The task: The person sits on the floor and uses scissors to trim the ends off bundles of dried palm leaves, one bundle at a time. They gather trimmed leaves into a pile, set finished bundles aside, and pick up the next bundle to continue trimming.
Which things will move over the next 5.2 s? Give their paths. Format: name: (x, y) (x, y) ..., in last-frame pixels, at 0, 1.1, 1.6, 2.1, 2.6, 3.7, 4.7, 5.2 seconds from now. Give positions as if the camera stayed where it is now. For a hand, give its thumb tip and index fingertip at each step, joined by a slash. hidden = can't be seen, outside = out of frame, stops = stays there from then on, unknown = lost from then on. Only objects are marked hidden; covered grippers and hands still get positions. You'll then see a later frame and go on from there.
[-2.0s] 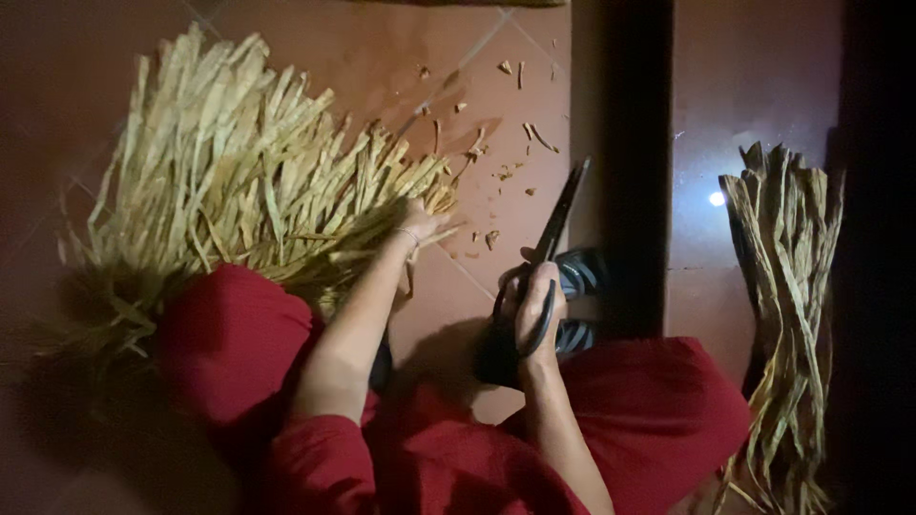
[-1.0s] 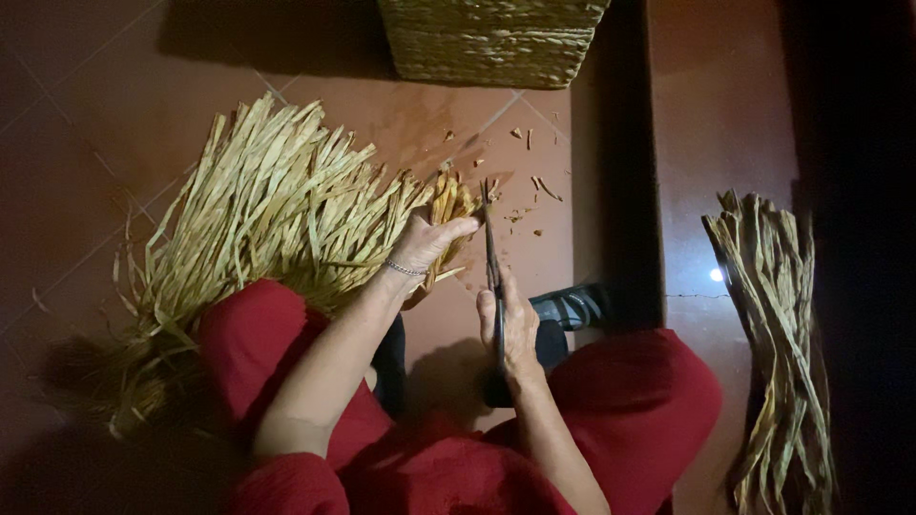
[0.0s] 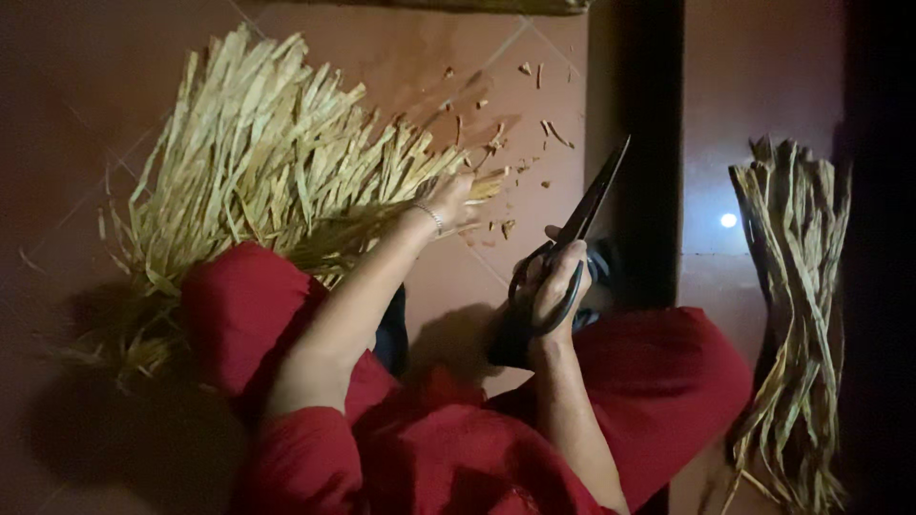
large black scissors: (567, 243) (569, 233) (516, 220) (515, 224) (513, 224) (512, 225) (527, 197) (545, 202)
bundle of dried palm leaves: (437, 203) (442, 195) (463, 158) (468, 179) (465, 180) (465, 186) (493, 181) (517, 203)
left hand: (470, 208)/(471, 190) (477, 196)/(469, 186) (493, 155)/(489, 146) (499, 174)/(497, 176) (497, 172)/(498, 164) (501, 187)/(495, 195) (524, 198)/(515, 178) (548, 233)/(521, 140)
right hand: (582, 243)/(547, 232) (582, 243)/(553, 231) (507, 241)/(519, 218) (506, 243)/(509, 224) (510, 245)/(505, 217) (515, 243)/(501, 229) (476, 238)/(507, 199) (493, 242)/(519, 195)

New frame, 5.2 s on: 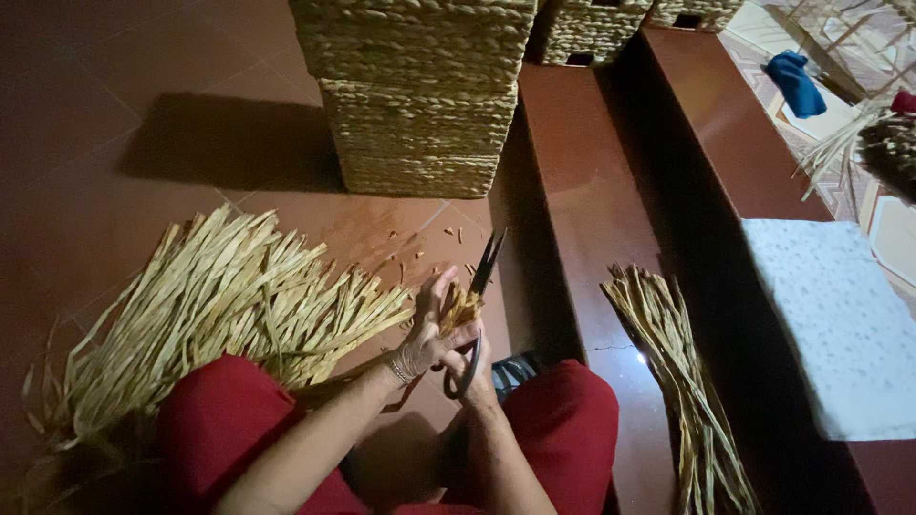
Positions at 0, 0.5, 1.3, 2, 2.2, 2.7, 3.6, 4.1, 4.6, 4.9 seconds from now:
large black scissors: (472, 308) (575, 241) (706, 344) (708, 388) (612, 351) (505, 376) (484, 312) (493, 312) (483, 317) (526, 316)
bundle of dried palm leaves: (452, 310) (418, 311) (466, 313) (492, 334) (417, 344) (365, 316) (390, 307) (380, 322) (380, 328) (371, 317)
left hand: (478, 331)/(450, 267) (409, 363)/(421, 375) (382, 283)/(398, 283) (424, 212)/(430, 223) (414, 212)/(422, 221) (398, 213)/(390, 221) (430, 258)/(432, 257) (432, 284)/(429, 277) (434, 293)/(431, 287) (415, 266)/(417, 258)
right hand: (436, 340)/(453, 306) (528, 269)/(527, 259) (663, 308)/(670, 300) (653, 357)/(663, 352) (564, 365)/(579, 342) (484, 368)/(512, 347) (479, 329)/(480, 310) (487, 330)/(492, 299) (482, 331)/(477, 315) (534, 329)/(503, 316)

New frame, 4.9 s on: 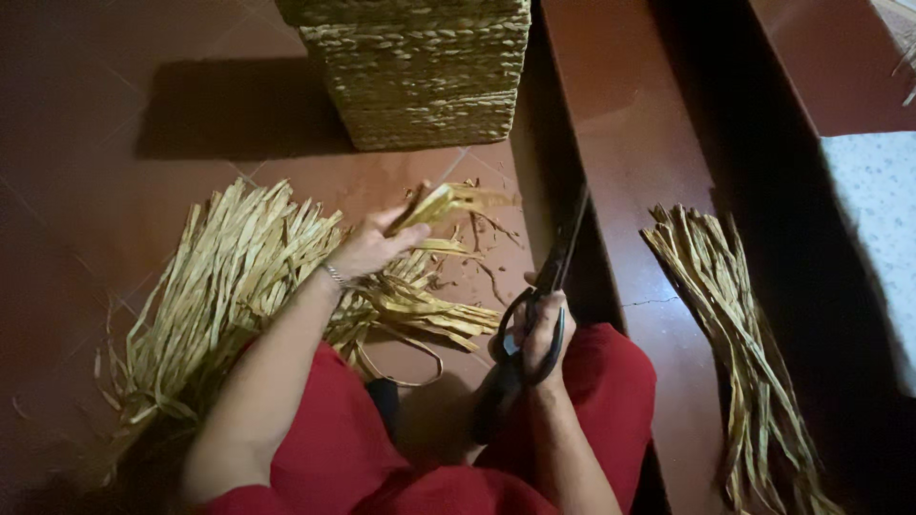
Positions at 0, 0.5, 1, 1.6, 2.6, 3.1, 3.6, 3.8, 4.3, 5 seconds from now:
large black scissors: (551, 279) (496, 289) (492, 287) (496, 283) (502, 283) (501, 304) (450, 315) (462, 308) (480, 302) (444, 322)
bundle of dried palm leaves: (386, 290) (364, 269) (367, 272) (361, 276) (345, 278) (341, 253) (336, 260) stops
left hand: (426, 233)/(430, 222) (370, 222)/(381, 212) (362, 242)/(377, 233) (354, 251)/(370, 244) (327, 252)/(349, 241) (316, 218)/(341, 202) (316, 227)/(340, 212) (317, 241)/(340, 228) (320, 234)/(342, 223) (313, 233)/(338, 214)
right hand: (559, 294)/(526, 279) (516, 299)/(478, 286) (500, 298)/(477, 286) (495, 299)/(483, 295) (522, 289)/(483, 286) (520, 311)/(481, 298) (484, 324)/(424, 336) (496, 312)/(441, 315) (499, 309)/(460, 307) (479, 310)/(421, 321)

